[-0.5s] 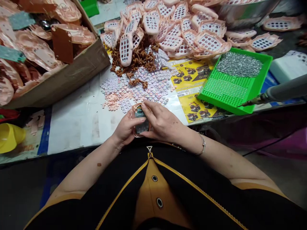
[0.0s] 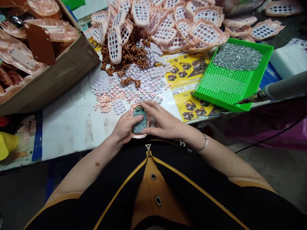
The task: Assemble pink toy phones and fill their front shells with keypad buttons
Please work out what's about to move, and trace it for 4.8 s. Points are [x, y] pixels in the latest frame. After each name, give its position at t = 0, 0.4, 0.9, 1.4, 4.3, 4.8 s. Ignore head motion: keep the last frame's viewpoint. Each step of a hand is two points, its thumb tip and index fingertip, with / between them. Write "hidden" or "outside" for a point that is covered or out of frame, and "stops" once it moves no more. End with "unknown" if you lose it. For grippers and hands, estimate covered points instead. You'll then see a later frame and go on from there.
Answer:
pink toy phone shell with circuit board: [139, 120] [140, 118] [139, 118] [174, 110] [193, 109] [192, 109]
gray electric screwdriver: [283, 89] [283, 89] [283, 89] hidden outside outside
left hand: [147, 116]/[144, 109] [148, 113]/[146, 109] [147, 114]/[145, 108] [186, 107]/[185, 100] [206, 107]/[203, 102] [203, 109]/[203, 103]
right hand: [142, 130]/[139, 103] [145, 123]/[139, 103] [142, 124]/[137, 105] unknown

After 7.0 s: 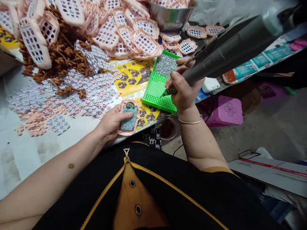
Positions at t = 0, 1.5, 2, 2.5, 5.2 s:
gray electric screwdriver: [230, 50] [191, 134] [199, 132] [213, 132] hidden
right hand: [171, 74]/[178, 64] [147, 142]/[150, 125] [144, 141]/[138, 127] [167, 124]/[168, 105] unknown

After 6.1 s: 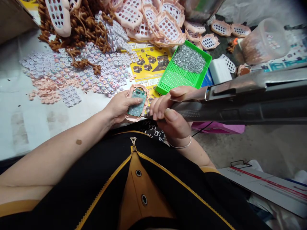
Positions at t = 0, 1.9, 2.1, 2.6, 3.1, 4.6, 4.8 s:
pink toy phone shell with circuit board: [136, 103] [98, 119] [81, 121] [59, 125] [63, 124] [86, 127] [89, 127]
gray electric screwdriver: [240, 103] [217, 85] stops
brown plastic antler piece: hidden hidden hidden [94, 59] [82, 81] [113, 96] [108, 103]
left hand: [146, 101]/[145, 94] [107, 116]/[112, 105] [86, 118]/[94, 107] [59, 121]/[74, 110] [65, 120]/[77, 108] [92, 123]/[99, 113] [97, 123]/[102, 115]

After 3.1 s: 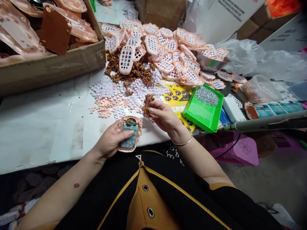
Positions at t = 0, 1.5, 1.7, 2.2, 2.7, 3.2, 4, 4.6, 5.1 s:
pink toy phone shell with circuit board: [129, 134] [141, 138] [141, 140] [142, 140] [142, 140] [142, 141] [142, 143] [142, 143] [132, 94]
brown plastic antler piece: [148, 105] [165, 117] [161, 122] [152, 120] [151, 118] [148, 120] [150, 123] [149, 124] [145, 87]
left hand: [136, 132]/[137, 123] [150, 136]/[148, 129] [151, 137]/[148, 131] [152, 138]/[150, 131] [151, 139]/[150, 134] [152, 139]/[150, 135] [152, 142]/[150, 138] [152, 142]/[149, 138] [132, 104]/[136, 86]
right hand: [148, 109]/[147, 106] [167, 114]/[162, 112] [164, 117]/[158, 118] [152, 119]/[148, 119] [151, 121]/[146, 119] [145, 124]/[143, 122] [144, 125]/[145, 122] [147, 128]/[147, 129] [176, 111]/[168, 111]

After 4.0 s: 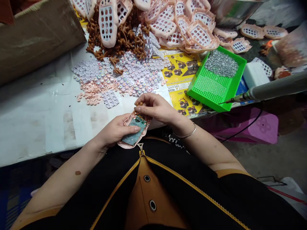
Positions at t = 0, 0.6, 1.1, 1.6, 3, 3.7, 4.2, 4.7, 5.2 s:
pink toy phone shell with circuit board: [133, 130] [134, 130] [111, 70] [120, 89] [131, 113] [131, 112] [132, 110] [127, 109] [106, 97]
brown plastic antler piece: [141, 107] [140, 108] [126, 59] [118, 54] [139, 94] [138, 95] [139, 94] [132, 88] [95, 64]
pink front shell with keypad holes: [108, 24] [108, 24] [108, 24] [108, 24] [108, 24] [108, 24] [108, 24] [104, 25] [126, 66]
left hand: [144, 128]/[143, 124] [144, 129]/[142, 125] [113, 84]/[115, 58] [133, 85]/[126, 75] [141, 106]/[139, 104] [139, 105]/[140, 104] [139, 105]/[140, 103] [134, 100]/[135, 99] [105, 86]/[111, 84]
right hand: [133, 110]/[136, 106] [136, 113]/[139, 114] [170, 86]/[163, 90] [171, 95]/[165, 100] [156, 38]/[154, 34] [158, 22]/[162, 32] [136, 2]/[139, 9] [105, 8]/[108, 4] [144, 72]/[139, 79]

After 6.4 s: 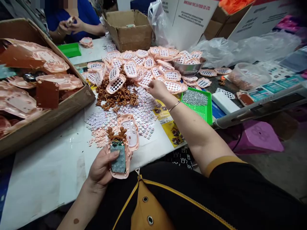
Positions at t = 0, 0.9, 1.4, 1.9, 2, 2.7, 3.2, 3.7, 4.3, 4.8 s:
pink toy phone shell with circuit board: [119, 158] [122, 159] [121, 159] [126, 162] [126, 164] [124, 161] [124, 162] [126, 164] [122, 159] [119, 153]
brown plastic antler piece: [117, 135] [120, 138] [118, 137] [126, 140] [125, 140] [121, 138] [122, 139] [126, 140] [119, 136] [113, 132]
pink front shell with keypad holes: [129, 132] [129, 132] [129, 132] [129, 132] [129, 132] [129, 132] [129, 132] [143, 151] [137, 145] [137, 145]
white keypad button sheet: hidden [149, 116] [150, 122] [144, 127] [140, 134] [136, 136] [138, 137] [143, 151] [137, 145] [137, 145]
left hand: [121, 153]/[124, 148] [126, 155]/[127, 149] [124, 155]/[126, 148] [130, 158]/[132, 152] [129, 159]/[131, 155] [127, 156]/[130, 151] [128, 157]/[129, 152] [129, 159]/[130, 156] [124, 155]/[125, 150] [120, 147]/[122, 142]
right hand: [150, 90]/[147, 89] [151, 115]/[150, 116] [153, 123]/[155, 121] [150, 129]/[148, 127] [147, 133]/[142, 132] [142, 143]/[133, 141] [144, 135]/[144, 122] [138, 143]/[140, 143] [157, 117]/[155, 117] [156, 131]/[154, 128]

